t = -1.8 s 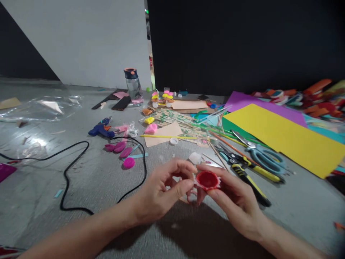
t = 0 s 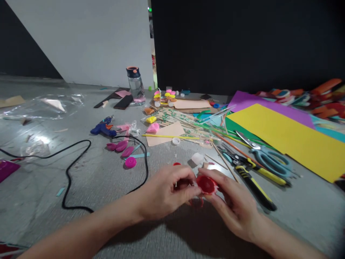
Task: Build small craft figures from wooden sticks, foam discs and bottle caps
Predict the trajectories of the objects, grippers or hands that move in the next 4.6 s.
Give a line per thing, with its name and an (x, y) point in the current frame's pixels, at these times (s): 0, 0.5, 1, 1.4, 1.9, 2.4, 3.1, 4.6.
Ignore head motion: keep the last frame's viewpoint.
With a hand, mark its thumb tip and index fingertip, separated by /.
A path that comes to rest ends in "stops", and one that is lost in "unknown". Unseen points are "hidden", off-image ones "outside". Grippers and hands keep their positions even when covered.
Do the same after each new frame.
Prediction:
red bottle cap with glue residue: (206, 185) (214, 199) (212, 198) (217, 203) (212, 197) (205, 186) (198, 184) (196, 175)
left hand: (202, 190)/(195, 194) (202, 192)/(188, 197) (201, 188)/(184, 193) (193, 185)/(175, 189) (185, 185)/(175, 187) (204, 196)/(200, 196) (191, 185)/(192, 196) (200, 176)/(190, 177)
right hand: (209, 194)/(201, 171) (215, 211)/(205, 188) (214, 206)/(202, 191) (219, 216)/(205, 202) (212, 209)/(203, 185) (203, 193)/(197, 177) (200, 191)/(195, 176) (198, 182)/(193, 172)

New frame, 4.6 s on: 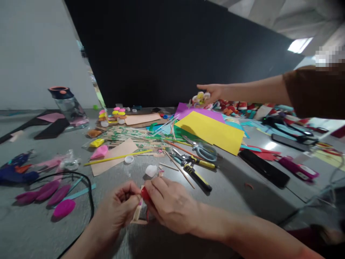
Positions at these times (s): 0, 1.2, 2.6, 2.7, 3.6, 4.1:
red bottle cap with glue residue: (145, 194) (147, 192) (143, 198) (152, 183) (151, 197) (146, 203)
left hand: (147, 195)/(139, 199) (142, 197)/(139, 202) (139, 206)/(136, 219) (132, 204)/(123, 219) (146, 207)/(145, 212) (138, 212)/(132, 225)
right hand: (148, 201)/(144, 191) (145, 199)/(140, 194) (145, 204)/(138, 196) (151, 190)/(146, 184) (152, 206)/(148, 194) (151, 211)/(143, 200)

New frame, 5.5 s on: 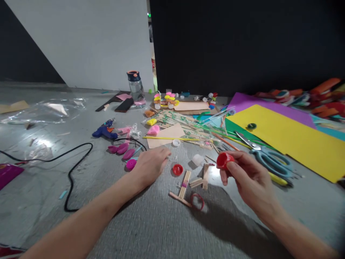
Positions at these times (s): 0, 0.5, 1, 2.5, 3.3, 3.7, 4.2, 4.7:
red bottle cap with glue residue: (224, 161) (209, 171) (202, 183) (207, 191) (205, 184) (203, 196) (202, 203) (203, 197)
red bottle cap: (177, 170) (181, 170) (195, 181) (196, 184) (179, 173) (178, 178) (177, 185) (175, 179)
left hand: (167, 158)/(170, 158) (182, 179)/(183, 169) (198, 191)/(198, 178) (202, 201)/(205, 185) (190, 178)/(194, 175) (196, 193)/(199, 195) (196, 199)/(195, 200) (196, 195)/(192, 192)
right hand: (227, 160)/(222, 156) (207, 178)/(204, 165) (202, 189)/(200, 177) (206, 204)/(204, 185) (206, 188)/(203, 184) (206, 199)/(201, 192) (204, 203)/(200, 202) (202, 204)/(203, 195)

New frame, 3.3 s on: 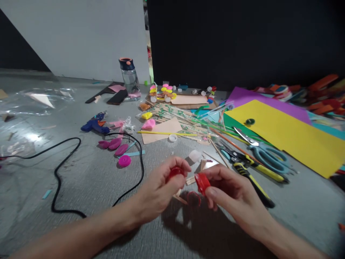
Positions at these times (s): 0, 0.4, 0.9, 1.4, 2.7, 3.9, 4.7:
red bottle cap with glue residue: (203, 183) (200, 197) (199, 203) (201, 196) (202, 205) (199, 196) (203, 184)
red bottle cap: (175, 174) (175, 180) (176, 190) (173, 184) (175, 194) hidden hidden
left hand: (187, 176)/(191, 173) (193, 193)/(196, 196) (193, 199)/(192, 201) (194, 196)/(189, 192) (192, 211)/(190, 208) (210, 215)/(207, 188) (194, 202)/(197, 197)
right hand: (204, 188)/(201, 183) (204, 200)/(198, 192) (201, 204)/(197, 201) (200, 205)/(200, 195) (203, 217)/(203, 199) (209, 194)/(199, 197) (205, 192)/(205, 189)

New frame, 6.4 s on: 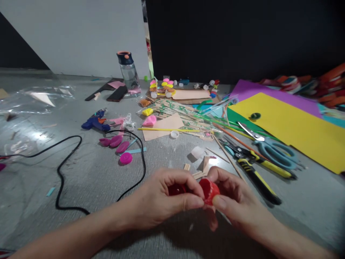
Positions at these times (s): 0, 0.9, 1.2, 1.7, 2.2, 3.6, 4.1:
red bottle cap with glue residue: (209, 192) (203, 180) (206, 168) (201, 169) (200, 173) (205, 182) (203, 183)
red bottle cap: (177, 189) hidden hidden (181, 168) (194, 171) (196, 178) (195, 179)
left hand: (205, 205)/(202, 209) (191, 182)/(192, 189) (182, 155)/(180, 166) (190, 170)/(191, 161) (196, 172)/(201, 159) (201, 189)/(204, 171) (197, 189)/(201, 171)
right hand: (214, 202)/(212, 195) (200, 190)/(202, 183) (207, 175)/(207, 172) (201, 177)/(201, 167) (201, 180)/(199, 169) (207, 192)/(206, 177) (206, 191)/(202, 179)

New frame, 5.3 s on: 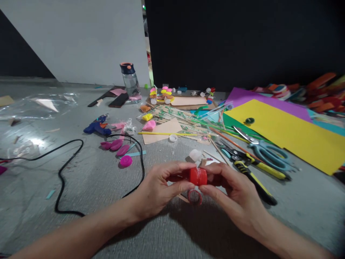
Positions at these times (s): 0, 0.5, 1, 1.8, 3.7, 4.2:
red bottle cap with glue residue: (202, 177) (204, 173) (205, 156) (180, 154) stops
red bottle cap: (194, 176) (193, 171) (170, 150) (165, 151) stops
bunch of glued wooden stick pieces: (182, 196) (182, 196) (182, 196) (182, 196) (128, 108) hidden
left hand: (196, 186)/(200, 169) (193, 179)/(197, 164) (174, 157)/(172, 149) (167, 153)/(170, 145) (137, 108)/(140, 116) unknown
right hand: (202, 186)/(201, 177) (203, 181)/(203, 171) (203, 163)/(202, 154) (197, 160)/(193, 162) (206, 183)/(197, 186) unknown

